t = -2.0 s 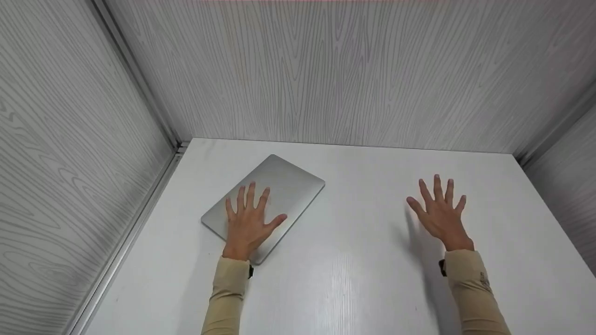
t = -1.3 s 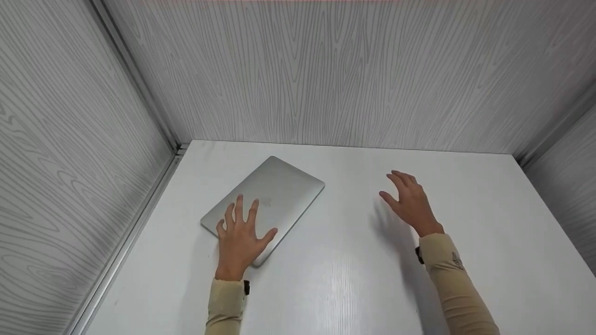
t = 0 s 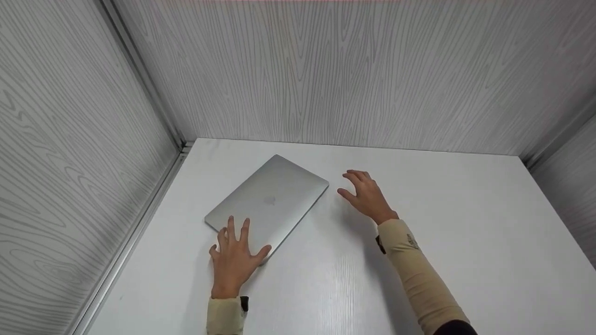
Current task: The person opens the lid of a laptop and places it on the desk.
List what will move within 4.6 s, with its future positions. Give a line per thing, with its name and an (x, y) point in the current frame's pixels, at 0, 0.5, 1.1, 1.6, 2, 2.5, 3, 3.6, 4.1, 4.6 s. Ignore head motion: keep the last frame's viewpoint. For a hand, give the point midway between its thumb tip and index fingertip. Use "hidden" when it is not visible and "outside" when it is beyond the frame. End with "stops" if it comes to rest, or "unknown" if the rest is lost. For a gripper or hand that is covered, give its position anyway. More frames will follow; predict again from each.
left hand: (255, 228) (255, 232) (254, 225) (251, 238) (257, 243) (257, 244) (258, 243) (259, 244) (261, 245) (265, 243)
right hand: (337, 179) (330, 182) (314, 184) (308, 185) (307, 186) (305, 186) (305, 187) (303, 186) (307, 188) (314, 188)

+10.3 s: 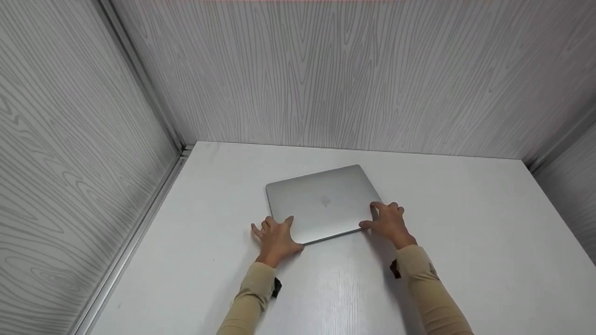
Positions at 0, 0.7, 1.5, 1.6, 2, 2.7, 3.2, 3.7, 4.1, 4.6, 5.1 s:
silver laptop: (325, 204) (334, 205) (347, 207) (348, 207) (356, 209) (361, 213) stops
left hand: (295, 227) (302, 226) (311, 226) (313, 226) (318, 227) (321, 229) (321, 231) (321, 232) (321, 232) (316, 232) (303, 240)
right hand: (363, 209) (372, 213) (384, 217) (386, 218) (393, 222) (399, 231) (400, 237) stops

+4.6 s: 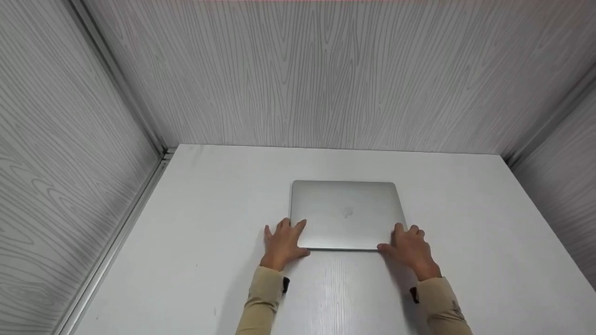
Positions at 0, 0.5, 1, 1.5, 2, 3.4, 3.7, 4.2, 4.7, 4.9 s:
left hand: (303, 232) (290, 241) (288, 244) (287, 247) unknown
right hand: (385, 236) (386, 237) (365, 234) (353, 235) stops

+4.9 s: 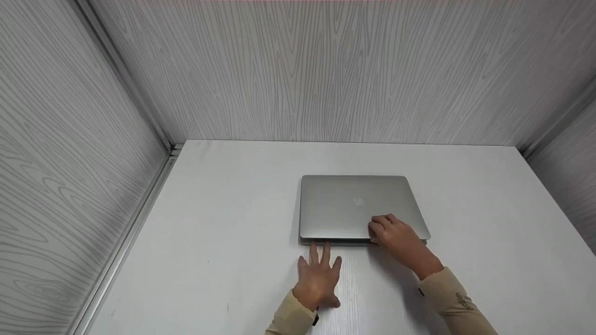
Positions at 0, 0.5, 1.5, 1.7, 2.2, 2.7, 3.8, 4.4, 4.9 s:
right hand: (367, 227) (362, 229) (395, 231) (406, 230) (413, 228) (415, 220) (422, 191) (422, 176) (422, 169)

